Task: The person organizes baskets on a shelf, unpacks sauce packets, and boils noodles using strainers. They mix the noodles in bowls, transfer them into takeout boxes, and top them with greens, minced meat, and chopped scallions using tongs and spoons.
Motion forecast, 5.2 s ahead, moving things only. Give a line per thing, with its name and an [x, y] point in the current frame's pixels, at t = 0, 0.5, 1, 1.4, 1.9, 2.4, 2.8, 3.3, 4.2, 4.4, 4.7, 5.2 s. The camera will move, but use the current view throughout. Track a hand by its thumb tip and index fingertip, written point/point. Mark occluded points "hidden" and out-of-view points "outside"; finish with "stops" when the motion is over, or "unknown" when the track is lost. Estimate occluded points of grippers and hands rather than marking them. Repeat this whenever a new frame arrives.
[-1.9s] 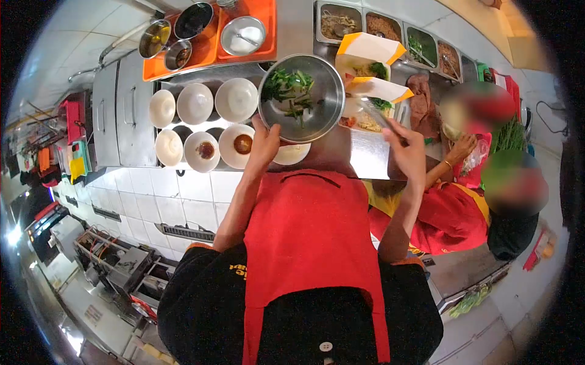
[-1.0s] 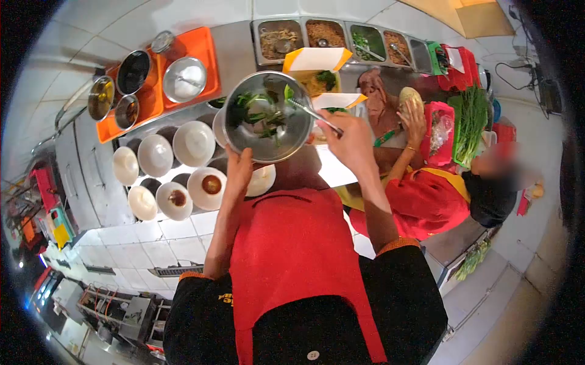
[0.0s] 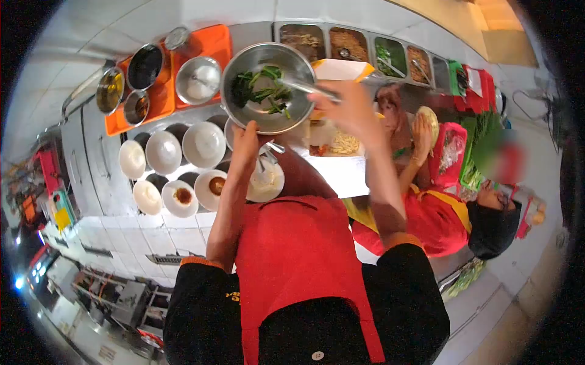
steel bowl of greens: [269, 89] [263, 51] [262, 43] stops
metal tongs: [309, 89] [281, 43] stops
yellow and white takeout box: [340, 73] [332, 88] [332, 91] [332, 91] [331, 92] [329, 114] stops
yellow and white takeout box: [335, 139] [335, 139] [335, 139] [340, 155] [333, 165] stops
steel pan of minced meat: [348, 46] [348, 46] [348, 46] [348, 46] [348, 46] [348, 46] [348, 46] [349, 48] [330, 83] [282, 125] [244, 161] [257, 162]
round metal serving spoon: [346, 53] [346, 53] [346, 53] [346, 53] [346, 53] [346, 53] [347, 56] [357, 49] [332, 61] [283, 133] [259, 171] [271, 169]
left hand: [255, 121]/[255, 110] [252, 77]/[262, 71] [303, 124]/[295, 112] [307, 149]/[307, 139] [304, 104]/[299, 102] [296, 123]/[290, 119] [333, 61]/[336, 60] [342, 60]/[342, 55] [305, 106]/[304, 111] [262, 156]/[260, 157] [234, 190]/[231, 188] [244, 185]/[242, 181]
right hand: [315, 96]/[319, 86] [343, 63]/[346, 55] [378, 119]/[377, 110] [362, 147]/[363, 138] [360, 103]/[356, 96] [373, 94]/[372, 90] [366, 60]/[364, 54] [374, 56]/[370, 50] [366, 97]/[353, 85] [313, 155]/[298, 148] [284, 185]/[269, 183] [280, 186]/[272, 178]

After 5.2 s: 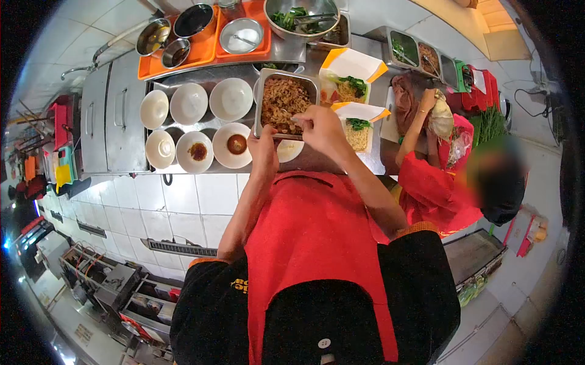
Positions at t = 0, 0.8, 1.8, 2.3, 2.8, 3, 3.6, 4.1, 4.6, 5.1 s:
steel pan of minced meat: [286, 105] [293, 82] [302, 92] [289, 89] [294, 96] [295, 101] [306, 119] [301, 117] stops
round metal serving spoon: [296, 120] [363, 86] [320, 99] [367, 89] [307, 89] [306, 113] [331, 128] [374, 133] [313, 131] [310, 131]
left hand: [270, 124]/[269, 122] [271, 104]/[269, 102] [281, 110]/[279, 109] [268, 111]/[263, 108] [273, 118]/[272, 117] [276, 120]/[275, 118] [279, 131]/[278, 132] stops
right hand: [308, 122]/[300, 115] [373, 89]/[367, 83] [331, 104]/[321, 97] [379, 93]/[369, 88] [326, 99]/[318, 93] [318, 127]/[314, 120] [342, 133]/[335, 126] [376, 146]/[375, 138] [324, 147]/[319, 136] [318, 133]/[310, 128]

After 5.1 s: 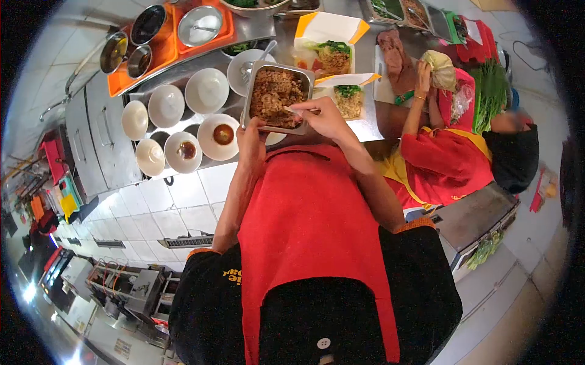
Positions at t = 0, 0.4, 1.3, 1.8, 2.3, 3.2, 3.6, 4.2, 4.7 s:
steel pan of minced meat: [278, 98] [275, 94] [268, 96] [227, 105] [236, 104] [302, 28] outside outside outside
round metal serving spoon: [291, 109] [351, 107] [282, 101] outside stops
steel pan of chopped scallions: [386, 9] [386, 9] [386, 9] [386, 9] [386, 9] [386, 9] [386, 9] [384, 4] [403, 6]
left hand: [259, 117]/[257, 114] [256, 116]/[256, 112] [248, 118]/[249, 111] [217, 134]/[217, 122] [221, 130]/[222, 118] [273, 55]/[278, 52] outside outside outside
right hand: [301, 110]/[291, 106] [360, 116]/[353, 107] [315, 103]/[310, 96] [296, 98]/[293, 96] [289, 107]/[289, 105] [378, 93]/[379, 90] [407, 44]/[406, 43] [392, 15]/[389, 20] [411, 23]/[407, 28]

